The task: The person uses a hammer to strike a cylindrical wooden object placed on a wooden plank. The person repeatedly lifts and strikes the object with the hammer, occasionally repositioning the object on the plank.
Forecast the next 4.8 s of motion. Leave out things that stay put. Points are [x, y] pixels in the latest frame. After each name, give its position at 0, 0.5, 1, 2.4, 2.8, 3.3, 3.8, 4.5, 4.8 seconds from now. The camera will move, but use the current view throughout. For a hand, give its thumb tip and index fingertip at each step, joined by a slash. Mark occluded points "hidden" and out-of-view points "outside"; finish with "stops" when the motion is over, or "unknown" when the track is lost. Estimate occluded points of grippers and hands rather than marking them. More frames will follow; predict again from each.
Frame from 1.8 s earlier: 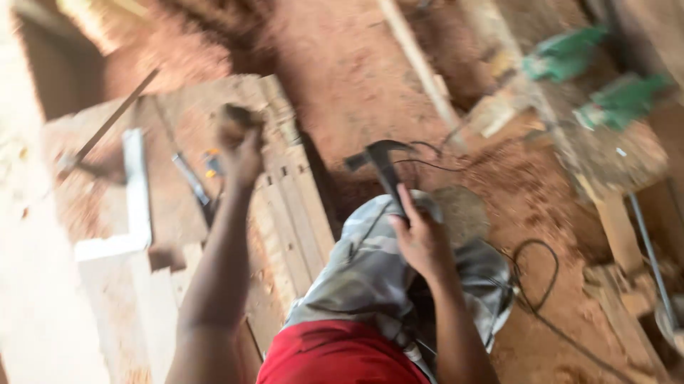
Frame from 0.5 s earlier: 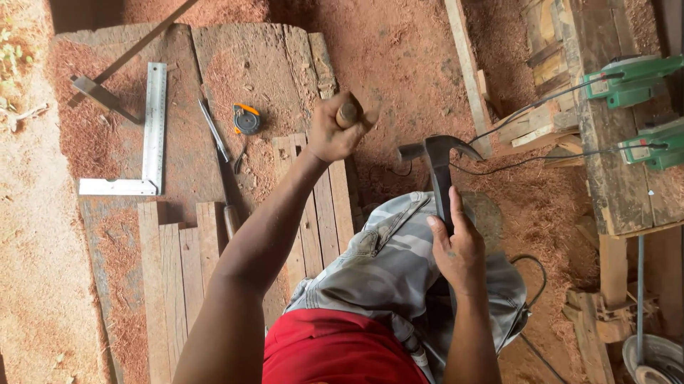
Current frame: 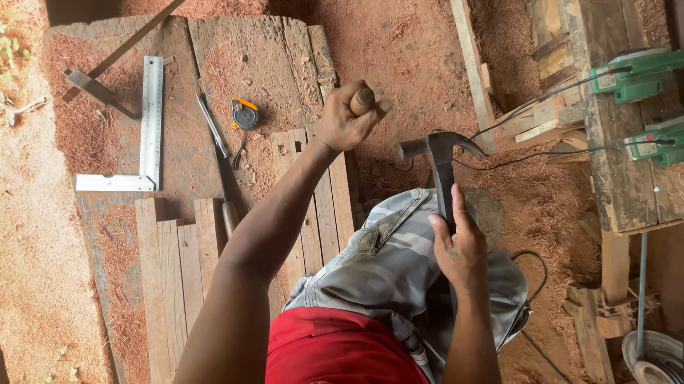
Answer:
black claw hammer: [446, 197] [449, 197] [448, 197] [475, 179] [400, 160] [425, 130] [576, 172] [380, 174] [435, 195]
narrow chisel with plain wooden handle: [356, 107] [367, 113] [342, 109] [356, 117] [339, 131] [351, 123] [351, 123] [330, 133] [327, 77]
left hand: [386, 102]/[365, 111] [396, 113]/[384, 114] [367, 110]/[351, 112] [382, 115]/[366, 116] [377, 124]/[376, 109] [377, 123]/[367, 121] [375, 124]/[357, 129] [357, 132]/[348, 132] [350, 44]/[344, 42]
right hand: [432, 215]/[457, 185] [434, 214]/[459, 185] [435, 216]/[460, 187] [460, 201]/[487, 167] [402, 190]/[410, 143] [411, 183]/[424, 154] [655, 163]/[580, 164] [385, 200]/[393, 156] [429, 210]/[446, 178]

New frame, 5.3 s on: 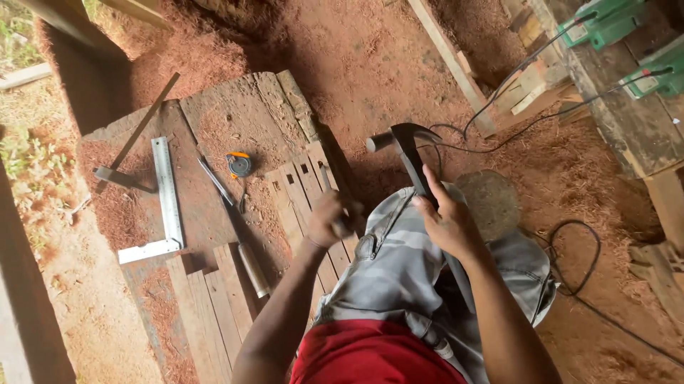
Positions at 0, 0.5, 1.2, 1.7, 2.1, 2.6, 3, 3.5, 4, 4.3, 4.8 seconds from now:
narrow chisel with plain wooden handle: [337, 213] [290, 136] [312, 132] [314, 139] [310, 120] [309, 102] [301, 111] [321, 105] [317, 173] [323, 197] [334, 192]
left hand: [356, 208]/[347, 214] [302, 118]/[297, 127] [329, 117]/[319, 127] [335, 128]/[318, 139] [329, 103]/[319, 119] [324, 68]/[319, 90] [309, 77]/[312, 93] [341, 72]/[341, 79] [335, 157]/[323, 170] [348, 205]/[334, 207] [359, 198]/[346, 201]
right hand: [417, 198]/[427, 164] [418, 196]/[434, 162] [416, 199]/[432, 165] [415, 199]/[432, 165] [416, 199]/[433, 166] [417, 199]/[437, 166] [417, 196]/[439, 166] [416, 196]/[437, 166] [415, 198]/[435, 166] [418, 200]/[437, 167] [420, 199]/[443, 170]

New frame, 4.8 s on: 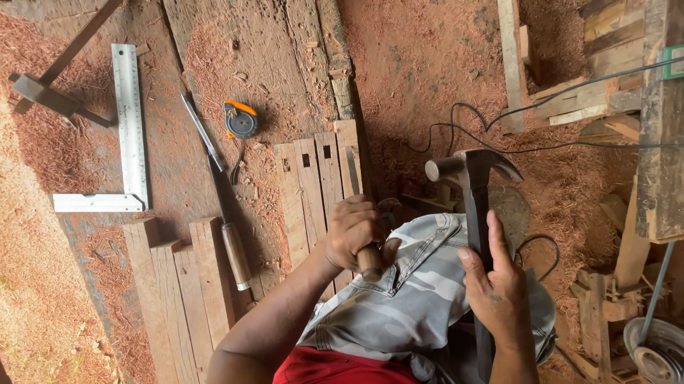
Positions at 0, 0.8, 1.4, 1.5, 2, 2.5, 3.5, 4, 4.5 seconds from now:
black claw hammer: [478, 226] [475, 233] [408, 248] [406, 227] outside outside [422, 222] [459, 225] [455, 220]
narrow chisel with plain wooden handle: [361, 219] [368, 218] [339, 174] [339, 164] [348, 136] [347, 137] [321, 131] [324, 131] [302, 129]
left hand: [393, 237]/[376, 237] [402, 227]/[384, 226] [375, 160]/[372, 143] [368, 145]/[364, 134] [379, 123]/[361, 134] [376, 124]/[357, 141] [340, 134]/[323, 133] [350, 110]/[335, 137] [319, 103]/[297, 102]
right hand: [462, 249]/[494, 213] [460, 255]/[492, 218] [403, 270]/[421, 230] [399, 251]/[418, 205] [566, 294]/[589, 252] outside [413, 248]/[428, 203] [443, 238]/[473, 202] [440, 238]/[472, 202]

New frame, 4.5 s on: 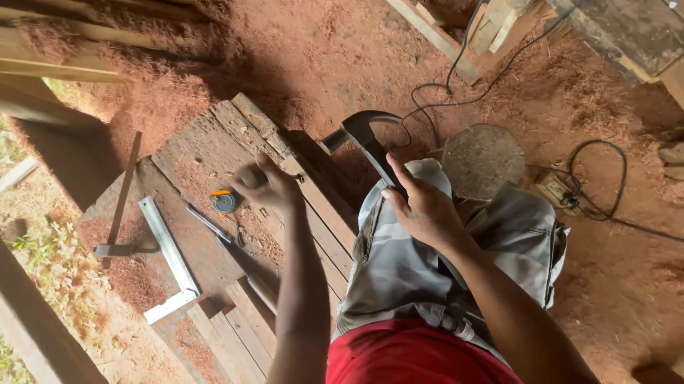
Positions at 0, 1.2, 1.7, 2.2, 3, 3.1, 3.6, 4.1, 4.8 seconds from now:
black claw hammer: [389, 176] [399, 181] [401, 185] [369, 191] [323, 213] [351, 199] [395, 182] [394, 185] [405, 182]
narrow chisel with plain wooden handle: [260, 178] [256, 166] [244, 190] [265, 189] [295, 200] [286, 180] [271, 170] [207, 213] [308, 150]
left hand: [257, 156]/[251, 164] [254, 145]/[257, 155] [230, 175]/[236, 180] [264, 167]/[267, 175] [305, 174]/[304, 173] [292, 174]/[291, 170] [278, 147]/[281, 169] [236, 188]/[213, 187] [325, 140]/[321, 131]
right hand: [387, 196]/[393, 156] [393, 200]/[399, 161] [395, 200]/[402, 161] [366, 209]/[365, 164] [340, 233]/[323, 194] [360, 228]/[349, 188] [392, 198]/[392, 161] [391, 199]/[393, 160] [397, 195]/[403, 154]

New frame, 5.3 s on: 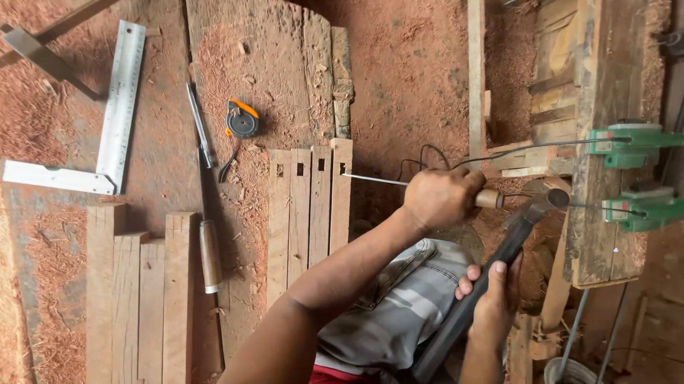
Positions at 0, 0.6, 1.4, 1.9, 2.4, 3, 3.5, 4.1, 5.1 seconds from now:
black claw hammer: [492, 272] [497, 270] [629, 345] [574, 291] [455, 244] [457, 257] [457, 253] [453, 250] [454, 248]
narrow chisel with plain wooden handle: [433, 189] [428, 179] [405, 184] [391, 191] [399, 138] [294, 318] [275, 320] stops
chisel with metal-ringed wooden handle: [206, 221] [206, 221] [206, 221] [206, 221] [206, 221] [206, 221] [206, 221] [204, 224] [369, 126]
left hand: [478, 199]/[474, 186] [481, 196]/[474, 176] [459, 185]/[438, 182] [436, 164]/[411, 170] [413, 88]/[402, 101] [251, 244]/[269, 228] [210, 253]/[228, 243] [193, 279]/[221, 241] [379, 137]/[390, 124]
right hand: [499, 265]/[517, 244] [496, 265]/[526, 242] [509, 293]/[549, 262] [491, 292]/[548, 250] [443, 256]/[471, 224] [442, 267]/[469, 234] [442, 266]/[468, 230] stops

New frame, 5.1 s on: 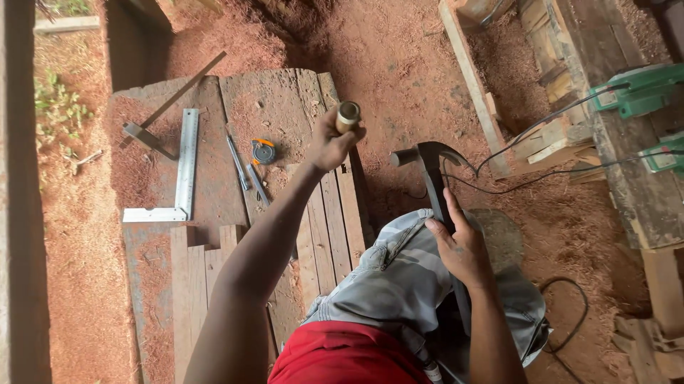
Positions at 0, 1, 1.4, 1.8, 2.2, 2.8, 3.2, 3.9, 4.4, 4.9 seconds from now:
chisel with metal-ringed wooden handle: [344, 126] [365, 138] [369, 119] [366, 131] [372, 128] [351, 134] [361, 142] [355, 130] [357, 142] [359, 139]
left hand: [355, 133]/[359, 121] [387, 144]/[390, 124] [386, 119]/[382, 114] [393, 136]/[370, 120] [401, 133]/[392, 122] [376, 137]/[375, 129] [388, 145]/[385, 139] [380, 132]/[376, 132] [377, 144]/[374, 139] [379, 142]/[376, 135]
right hand: [428, 219]/[447, 187] [422, 217]/[443, 184] [424, 217]/[445, 185] [422, 219]/[443, 186] [421, 219]/[444, 186] [419, 222]/[440, 188] [419, 221]/[441, 188] [423, 224]/[445, 192] [429, 221]/[458, 186] [430, 216]/[460, 177]

